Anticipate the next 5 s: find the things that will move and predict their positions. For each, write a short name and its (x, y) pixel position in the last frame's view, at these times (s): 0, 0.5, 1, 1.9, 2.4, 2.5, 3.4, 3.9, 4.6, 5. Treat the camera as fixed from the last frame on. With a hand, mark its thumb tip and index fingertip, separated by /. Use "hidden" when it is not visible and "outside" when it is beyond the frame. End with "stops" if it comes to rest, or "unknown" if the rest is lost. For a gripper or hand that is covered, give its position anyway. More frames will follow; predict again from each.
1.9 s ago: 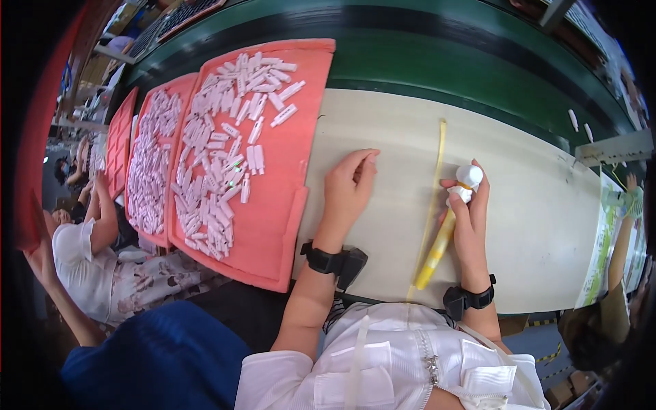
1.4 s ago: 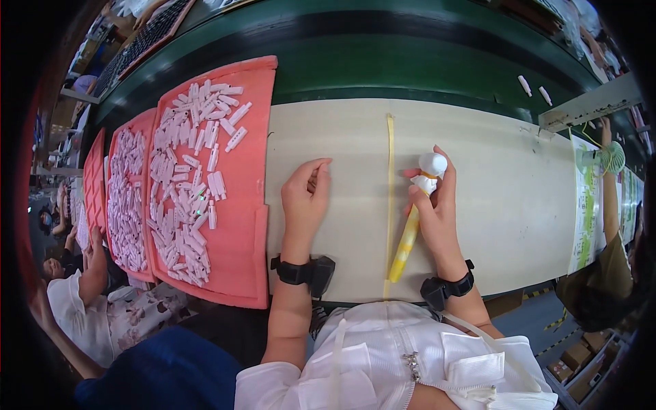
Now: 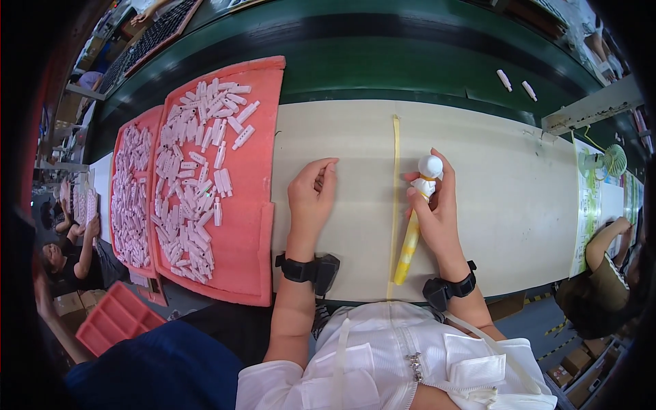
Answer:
yellow-handled mallet with white wrapped head: (418, 209) (417, 211) (415, 210) (415, 211) (414, 211) (414, 209) (431, 207) (414, 224) (427, 215) (426, 218)
small pink plastic casing: (504, 79) (504, 79) (504, 79) (504, 79) (504, 79) (504, 79) (419, 81) (370, 186) (381, 187) (396, 188)
left hand: (331, 167)/(333, 161) (330, 167)/(333, 161) (330, 166)/(333, 161) (331, 167)/(333, 161) (332, 167)/(334, 162) (343, 164)/(343, 157) (418, 91)/(416, 77) (381, 192)/(379, 185) (392, 196)/(389, 182) (398, 196)/(401, 187)
right hand: (412, 191)/(431, 151) (409, 191)/(428, 152) (408, 193)/(426, 154) (407, 193)/(426, 152) (408, 192)/(427, 153) (408, 193)/(427, 152) (434, 183)/(441, 151) (402, 196)/(405, 171) (411, 178)/(423, 158) (409, 186)/(427, 158)

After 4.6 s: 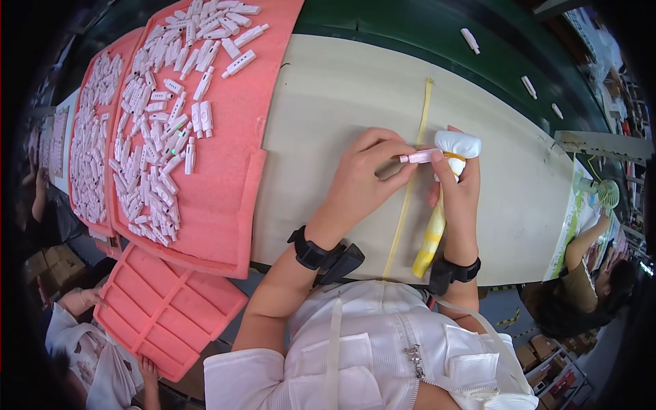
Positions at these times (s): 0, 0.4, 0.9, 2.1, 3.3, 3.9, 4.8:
small pink plastic casing: (420, 157) (437, 162) (275, 90) (223, 116) stops
small pink plastic casing: (470, 40) (470, 40) (470, 40) (418, 64) (417, 161) (406, 153) (420, 158)
left hand: (410, 165)/(412, 150) (419, 167)/(423, 158) (281, 108)/(270, 94) (396, 69)/(404, 45) (409, 168)/(413, 152) (395, 162)/(395, 152) (414, 169)/(418, 153)
right hand: (437, 151)/(449, 132) (435, 160)/(456, 135) (424, 159)/(438, 136) (420, 156)/(433, 134) (427, 166)/(439, 136) (433, 168)/(437, 142) (428, 159)/(445, 133)

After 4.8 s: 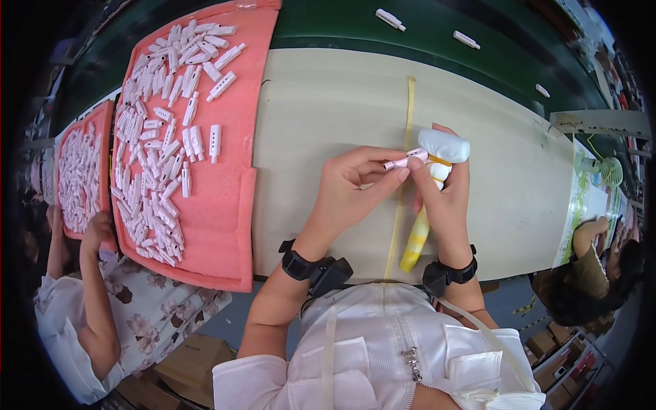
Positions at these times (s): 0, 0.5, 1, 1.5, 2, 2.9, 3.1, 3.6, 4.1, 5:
yellow-handled mallet with white wrapped head: (430, 194) (432, 192) (427, 196) (427, 191) (442, 180) (408, 206) (433, 195) (436, 196) (432, 191) (425, 199)
small pink plastic casing: (390, 18) (390, 18) (390, 18) (355, 7) (407, 116) (384, 162) (402, 160) (422, 161) (414, 156) (422, 118)
small pink plastic casing: (466, 40) (466, 40) (466, 40) (466, 40) (466, 40) (466, 40) (466, 40) (466, 40) (466, 40) (411, 150)
left hand: (402, 171)/(405, 154) (397, 171)/(402, 156) (258, 114)/(244, 86) (349, 16)/(357, 8) (407, 126)/(408, 112) (380, 169)/(380, 156) (391, 170)/(390, 157) (407, 175)/(410, 161) (399, 157)/(404, 141) (375, 163)/(379, 147)
right hand: (416, 160)/(432, 131) (416, 160)/(436, 133) (411, 165)/(425, 136) (411, 158)/(424, 130) (443, 138)/(447, 120) (397, 167)/(404, 138) (420, 154)/(435, 133) (418, 163)/(438, 133) (420, 154)/(435, 132) (413, 162)/(421, 138)

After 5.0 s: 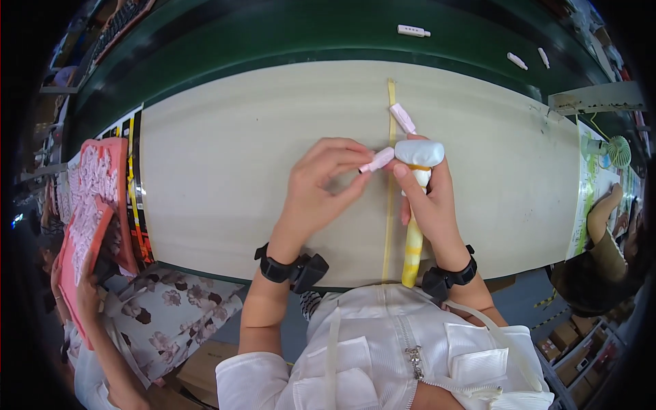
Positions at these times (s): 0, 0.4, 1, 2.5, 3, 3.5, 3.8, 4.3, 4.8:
yellow-handled mallet with white wrapped head: (416, 203) (421, 199) (418, 214) (445, 196) (456, 188) (459, 186) (454, 188) (445, 191) (425, 209)
small pink plastic casing: (378, 160) (385, 172) (380, 170) (417, 154) (171, 166) stops
small pink plastic casing: (413, 31) (413, 31) (413, 31) (413, 31) (413, 31) (413, 31) (413, 31) (406, 97) (394, 165)
left hand: (362, 172)/(363, 156) (375, 183)/(373, 168) (374, 180)/(373, 169) (404, 165)/(414, 147) (408, 174)/(433, 146) (283, 130)/(272, 128) (184, 133)/(175, 137) (278, 39)/(282, 27) (390, 172)/(386, 156)
right hand: (399, 167)/(408, 141) (402, 163)/(412, 137) (405, 177)/(407, 151) (433, 157)/(451, 133) (452, 142)/(467, 124) (453, 142)/(467, 123) (445, 146)/(457, 126) (436, 149)/(449, 126) (414, 176)/(413, 150)

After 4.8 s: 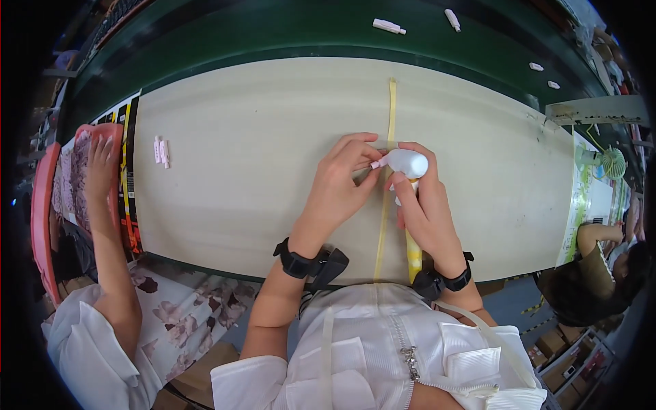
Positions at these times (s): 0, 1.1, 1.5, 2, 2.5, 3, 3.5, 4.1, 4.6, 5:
yellow-handled mallet with white wrapped head: (411, 208) (425, 195) (421, 196) (417, 195) (417, 197) (404, 206) (408, 202) (424, 196) (423, 193) (418, 191)
small pink plastic casing: (382, 162) (394, 163) (395, 151) (184, 141) stops
small pink plastic casing: (388, 26) (388, 26) (388, 26) (388, 26) (328, 24) (375, 156) (380, 156) (408, 160) (180, 98) (180, 98)
small pink plastic casing: (452, 19) (452, 19) (452, 19) (452, 19) (452, 19) (452, 19) (452, 19) (452, 19) (452, 19) outside
left hand: (379, 169)/(375, 153) (391, 172)/(394, 162) (372, 159)/(373, 145) (253, 89)/(238, 66) (331, 32)/(323, 26) (369, 166)/(368, 150) (374, 169)/(374, 153) (388, 170)/(390, 156) (236, 72)/(247, 60) (291, 4)/(279, 4)
right hand: (402, 175)/(403, 149) (407, 158)/(427, 130) (400, 162)/(425, 130) (399, 161)/(418, 133) (398, 164)/(412, 135) (389, 176)/(393, 151) (392, 164)/(401, 138) (401, 162)/(431, 129) (404, 158)/(430, 127) (398, 163)/(421, 130)

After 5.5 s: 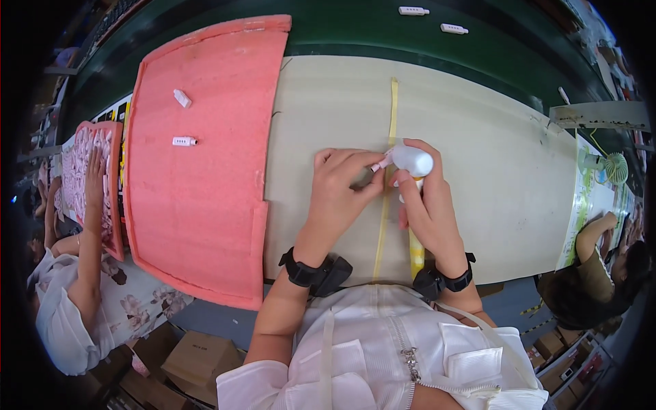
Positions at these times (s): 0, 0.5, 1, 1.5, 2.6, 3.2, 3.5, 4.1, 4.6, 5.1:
yellow-handled mallet with white wrapped head: (415, 204) (407, 207) (428, 197) (426, 198) (421, 194) (425, 190) (425, 188) (432, 187) (430, 201) (425, 199)
small pink plastic casing: (382, 162) (384, 153) (399, 165) (396, 167) (215, 62) stops
small pink plastic casing: (413, 10) (413, 10) hidden hidden hidden hidden hidden (406, 158) (389, 172) (385, 174)
small pink plastic casing: (454, 29) (454, 29) (454, 29) (454, 29) (388, 13) (401, 53) (387, 65) stops
left hand: (381, 170)/(380, 155) (378, 172)/(379, 160) (395, 177)/(394, 163) (384, 167)/(386, 154) (379, 13)/(376, 6) (399, 62)/(391, 47) (382, 84)/(373, 69) (406, 162)/(399, 144) (374, 177)/(375, 160) (380, 181)/(379, 161)
right hand: (405, 172)/(409, 146) (403, 175)/(411, 146) (409, 162)/(428, 134) (408, 164)/(431, 132) (401, 165)/(417, 134) (404, 154)/(418, 129) (404, 155)/(417, 129) (426, 144)/(434, 124) (417, 164)/(432, 134) (408, 164)/(423, 133)

